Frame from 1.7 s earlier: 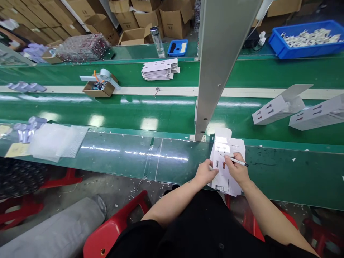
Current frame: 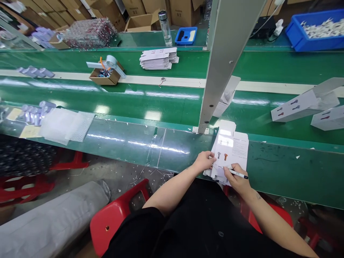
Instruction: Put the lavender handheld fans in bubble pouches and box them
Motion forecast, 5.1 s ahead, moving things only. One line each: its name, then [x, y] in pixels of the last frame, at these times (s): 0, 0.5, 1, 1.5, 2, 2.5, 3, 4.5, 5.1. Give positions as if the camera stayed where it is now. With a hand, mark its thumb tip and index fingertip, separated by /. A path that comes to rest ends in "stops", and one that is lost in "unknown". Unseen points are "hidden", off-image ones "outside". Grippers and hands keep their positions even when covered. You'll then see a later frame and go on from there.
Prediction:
white marker pen: [238, 173] [267, 173] [243, 154] [237, 151] [235, 177] [243, 176] [260, 178] [241, 166] [229, 180]
white printed fan box blank: [230, 153] [228, 157] [174, 149] [177, 145] stops
white printed fan box blank: hidden hidden [228, 153] [228, 153] [228, 153] [229, 153] [229, 155] [166, 148] [166, 148]
left hand: [216, 159]/[216, 158] [212, 161]/[213, 161] [163, 156]/[163, 156] [208, 157]/[208, 159] [212, 157]/[211, 157] [214, 155]/[213, 156] [214, 159]/[211, 160] stops
right hand: [225, 168]/[229, 171] [254, 162]/[257, 167] [231, 148]/[235, 152] [226, 146]/[230, 150] [223, 170]/[226, 172] [229, 167]/[233, 170] [251, 167]/[254, 173] [228, 158]/[230, 161] [219, 172]/[222, 175]

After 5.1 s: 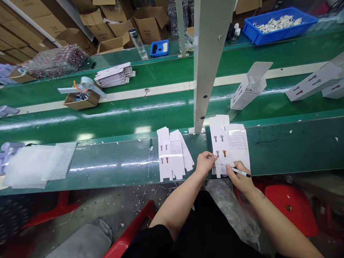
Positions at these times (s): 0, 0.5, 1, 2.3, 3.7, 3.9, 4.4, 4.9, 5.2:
white marker pen: [240, 172] [253, 156] [237, 144] [273, 151] hidden hidden hidden hidden hidden
white printed fan box blank: [230, 147] [191, 167] [166, 158] stops
white printed fan box blank: hidden [230, 147] [230, 147] [231, 148] [144, 164] [116, 170] [85, 168] [4, 168] outside
left hand: [218, 156]/[215, 158] [181, 174]/[178, 175] [196, 156]/[197, 160] [217, 153]/[215, 152] [137, 160]/[138, 164] [116, 164]/[117, 169] [74, 164]/[80, 169] [9, 174]/[20, 172] outside
right hand: [227, 166]/[232, 169] [240, 149]/[245, 152] [226, 140]/[231, 144] [268, 148]/[267, 144] [151, 152]/[154, 151] [131, 157]/[134, 157] [103, 158]/[109, 158] [45, 156]/[68, 139] outside/[7, 181]

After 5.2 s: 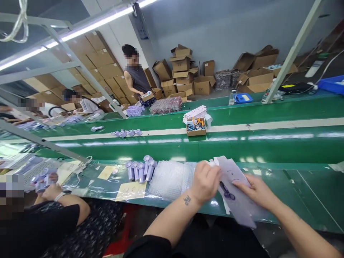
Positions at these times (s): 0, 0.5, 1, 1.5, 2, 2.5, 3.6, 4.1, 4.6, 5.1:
white printed fan box blank: [235, 192] [236, 224] [236, 214] [233, 205] [229, 204] [225, 199] [237, 219] [229, 221] [226, 221] [229, 195]
left hand: [221, 173]/[220, 165] [223, 210]/[210, 201] [215, 192]/[220, 172] [214, 183]/[217, 175] [224, 202]/[217, 172] [222, 198]/[210, 171] [218, 205]/[213, 197] [208, 225]/[208, 222] [209, 235]/[215, 236] [212, 209]/[211, 194]
right hand: [234, 181]/[231, 181] [232, 226]/[221, 188] [250, 233]/[223, 176] [231, 209]/[228, 179] [232, 211]/[232, 183] [225, 205]/[229, 175] [251, 239]/[222, 189] [224, 221]/[207, 200] [245, 244]/[206, 212] [232, 196]/[211, 184]

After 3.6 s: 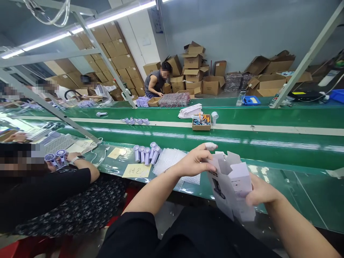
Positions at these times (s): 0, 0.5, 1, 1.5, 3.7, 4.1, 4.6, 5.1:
white printed fan box blank: [232, 186] [225, 193] [223, 192] [228, 175] [202, 168] [188, 177] [187, 171] [196, 175]
left hand: [219, 173]/[215, 169] [208, 193]/[207, 191] [208, 198]/[213, 200] [212, 183]/[212, 173] unknown
right hand: [242, 201]/[222, 169] [220, 193]/[207, 179] [236, 209]/[206, 187] [230, 176]/[212, 168] [206, 177]/[206, 156] [195, 185]/[193, 163] [182, 181]/[189, 163] [194, 186]/[204, 163]

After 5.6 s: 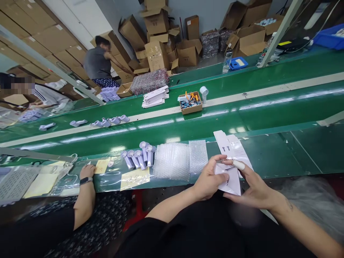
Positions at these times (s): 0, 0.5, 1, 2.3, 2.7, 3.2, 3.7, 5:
white printed fan box blank: [233, 148] [233, 148] [233, 148] [233, 148] [234, 151] [232, 154] [228, 152] [232, 174]
white printed fan box blank: [228, 179] [241, 179] [252, 174] [267, 148] stops
left hand: [231, 178]/[226, 157] [242, 183]/[239, 157] [251, 167]/[242, 147] [231, 161]/[222, 156] [228, 161]/[221, 157] [234, 186]/[226, 160] [214, 152]/[217, 149] [210, 164]/[207, 138]
right hand: [228, 191]/[229, 161] [240, 191]/[243, 162] [254, 190]/[259, 158] [263, 140]/[266, 138] [235, 150]/[240, 145] [235, 149]/[240, 146] [236, 146]/[239, 134] [239, 171]/[211, 143]

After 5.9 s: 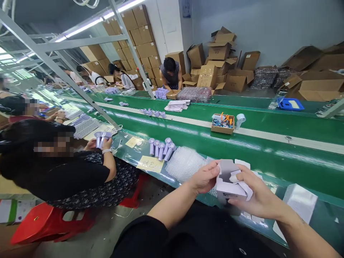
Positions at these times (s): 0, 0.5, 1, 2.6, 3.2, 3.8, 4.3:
white printed fan box blank: [250, 171] [250, 171] [250, 171] [250, 171] [256, 186] [253, 179] [274, 211]
white printed fan box blank: [232, 183] [232, 186] [236, 198] hidden [322, 217] stops
left hand: [219, 170]/[226, 161] [225, 171]/[228, 165] [235, 198]/[243, 177] [245, 214]/[245, 199] [237, 221]/[236, 209] [229, 180]/[234, 179] [258, 187]/[247, 173]
right hand: [234, 198]/[232, 183] [227, 199]/[237, 170] [234, 215]/[241, 187] unknown

